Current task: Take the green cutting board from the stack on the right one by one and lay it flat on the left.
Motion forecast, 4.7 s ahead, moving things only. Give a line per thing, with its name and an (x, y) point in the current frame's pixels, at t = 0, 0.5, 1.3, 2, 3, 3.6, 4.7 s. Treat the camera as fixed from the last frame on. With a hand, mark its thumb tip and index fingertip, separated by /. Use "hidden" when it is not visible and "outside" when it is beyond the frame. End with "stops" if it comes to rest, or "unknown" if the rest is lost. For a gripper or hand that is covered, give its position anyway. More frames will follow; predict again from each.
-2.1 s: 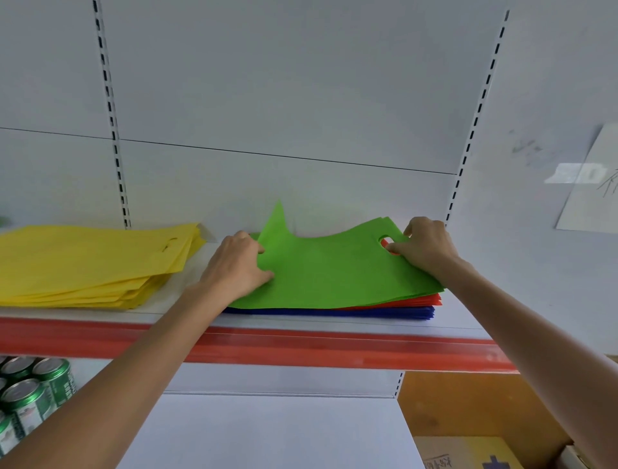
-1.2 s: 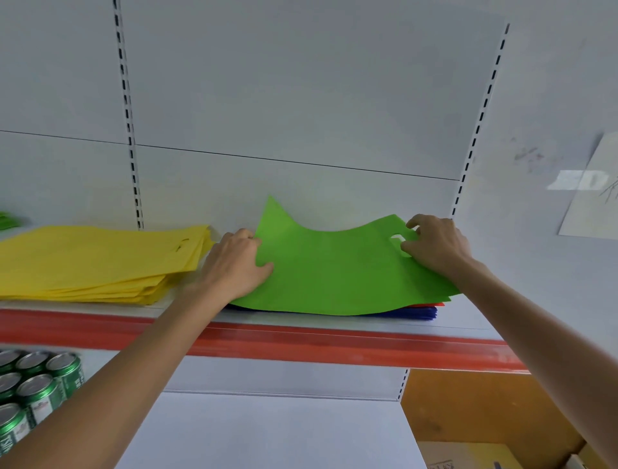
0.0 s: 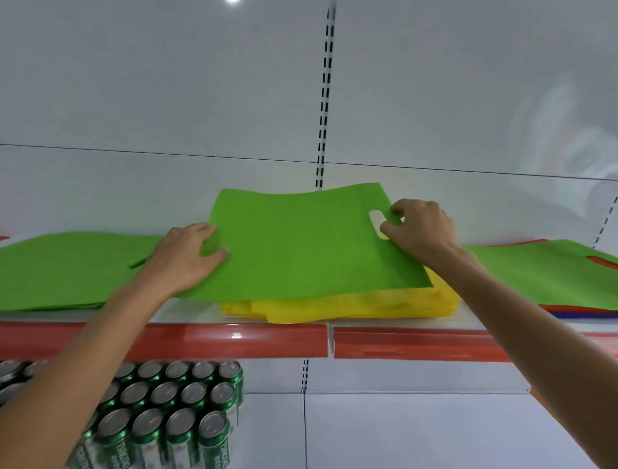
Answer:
green flat bag-like cutting board: (301, 245) (218, 230) (142, 271) (143, 261) stops
green flat bag-like cutting board: (546, 274) (546, 274) (546, 274) (546, 274) (546, 274) (546, 274) outside
left hand: (229, 248)/(213, 221) (98, 229)/(89, 205) outside (4, 245)/(17, 223) (396, 238)/(375, 221) (509, 272)/(475, 255) (504, 266)/(473, 254)
right hand: (384, 218)/(394, 211) (261, 209)/(276, 201) (138, 250)/(159, 243) (182, 233)/(203, 223) (507, 233)/(509, 213) outside/(614, 241) (606, 245)/(608, 237)

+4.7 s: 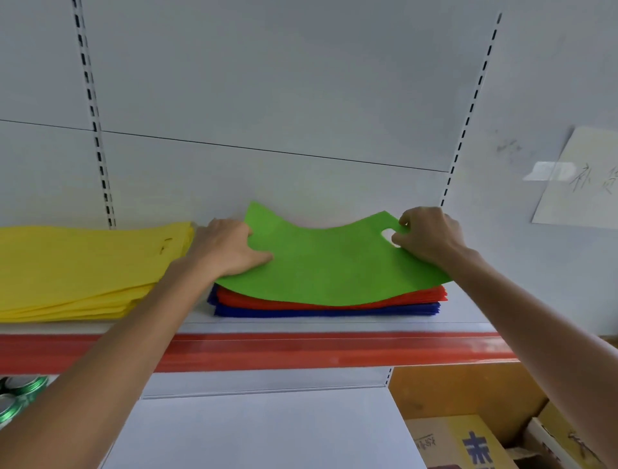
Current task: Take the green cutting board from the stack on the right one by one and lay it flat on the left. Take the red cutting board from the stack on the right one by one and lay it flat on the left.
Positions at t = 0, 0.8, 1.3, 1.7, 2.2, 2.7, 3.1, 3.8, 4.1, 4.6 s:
green flat bag-like cutting board: (326, 264) outside outside outside outside outside stops
left hand: (272, 253)/(252, 240) outside outside outside outside outside outside (21, 257)/(51, 229) (172, 259)/(177, 235) (273, 256)/(258, 244)
right hand: (391, 231)/(401, 223) (99, 190)/(130, 183) outside outside outside outside outside (188, 240)/(212, 218) (308, 246)/(320, 233) (377, 245)/(400, 246)

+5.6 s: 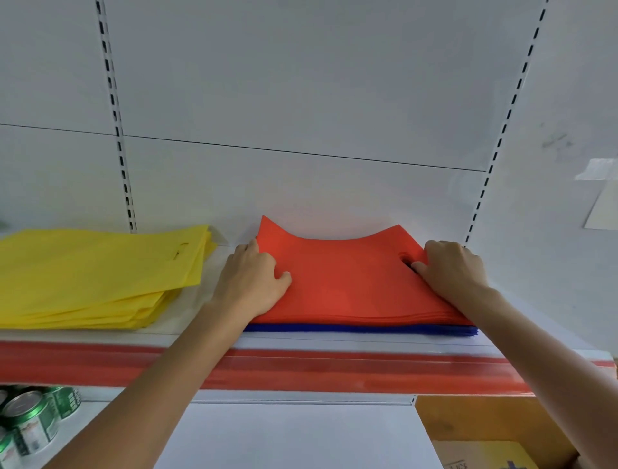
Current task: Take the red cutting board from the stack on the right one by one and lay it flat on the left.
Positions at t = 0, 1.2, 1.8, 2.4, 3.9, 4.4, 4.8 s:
red flat bag-like cutting board: (343, 278) (345, 279) (213, 238) outside outside outside outside
left hand: (287, 267)/(271, 263) (287, 256)/(272, 233) (136, 224)/(127, 192) outside outside outside outside
right hand: (406, 250)/(433, 258) (410, 250)/(431, 243) (314, 203)/(332, 192) (39, 195)/(87, 197) outside outside outside

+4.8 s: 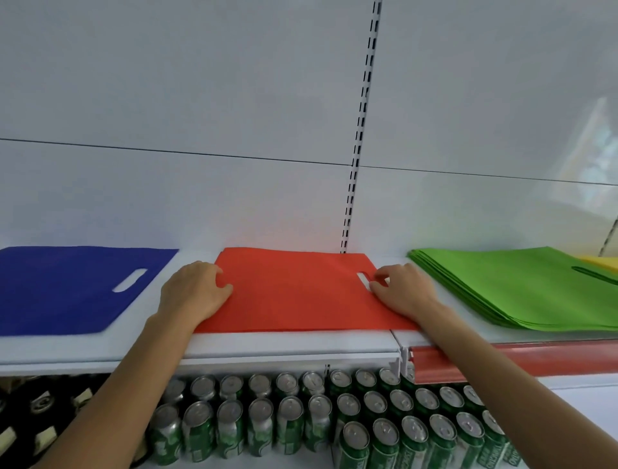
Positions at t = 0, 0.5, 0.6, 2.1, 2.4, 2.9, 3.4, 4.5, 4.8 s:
red flat bag-like cutting board: (295, 290) (256, 292) stops
red flat bag-like cutting board: outside outside outside outside outside outside outside outside (526, 254)
left hand: (230, 278)/(220, 264) (336, 261)/(321, 245) (374, 262)/(357, 247) outside outside outside outside (577, 243)/(546, 225) (464, 244)/(441, 226)
right hand: (368, 276)/(372, 275) (448, 244)/(448, 230) (490, 245)/(489, 229) outside outside outside outside outside (565, 228)/(564, 222)

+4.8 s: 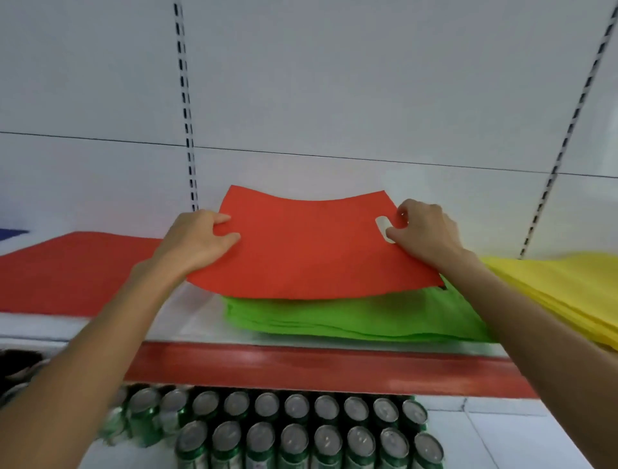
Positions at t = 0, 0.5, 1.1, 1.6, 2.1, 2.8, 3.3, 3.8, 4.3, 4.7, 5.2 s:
red flat bag-like cutting board: (309, 247) (210, 254) (139, 279) (149, 284) (100, 262) stops
left hand: (237, 231)/(229, 211) (81, 226)/(86, 210) outside outside (165, 245)/(173, 225) (565, 246)/(532, 218) outside outside outside outside outside
right hand: (384, 220)/(398, 215) (235, 213)/(258, 201) (137, 251)/(167, 249) (154, 238)/(169, 251) (305, 237)/(323, 223) outside/(613, 240) outside outside outside outside outside

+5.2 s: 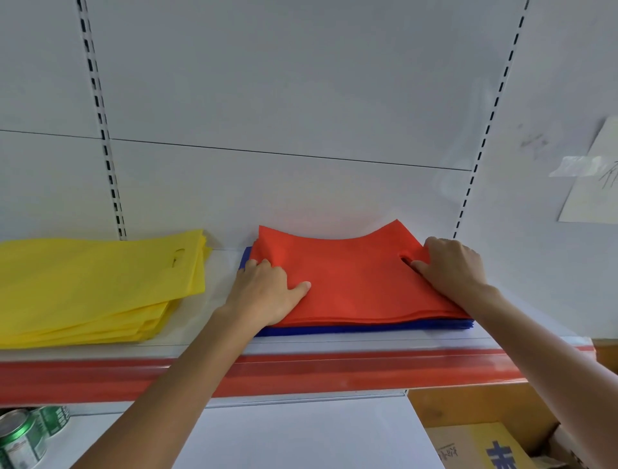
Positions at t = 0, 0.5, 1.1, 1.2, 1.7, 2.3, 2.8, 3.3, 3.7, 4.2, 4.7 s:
red flat bag-like cutting board: (343, 278) (347, 280) (321, 265) (274, 259) outside outside outside outside outside outside outside
left hand: (307, 279)/(276, 282) (282, 266)/(271, 252) (239, 231)/(235, 212) (183, 226)/(183, 206) outside outside outside outside outside outside outside
right hand: (406, 251)/(431, 254) (409, 246)/(428, 240) (404, 222)/(405, 203) (367, 217)/(368, 195) (50, 224)/(92, 213) outside outside outside outside outside outside

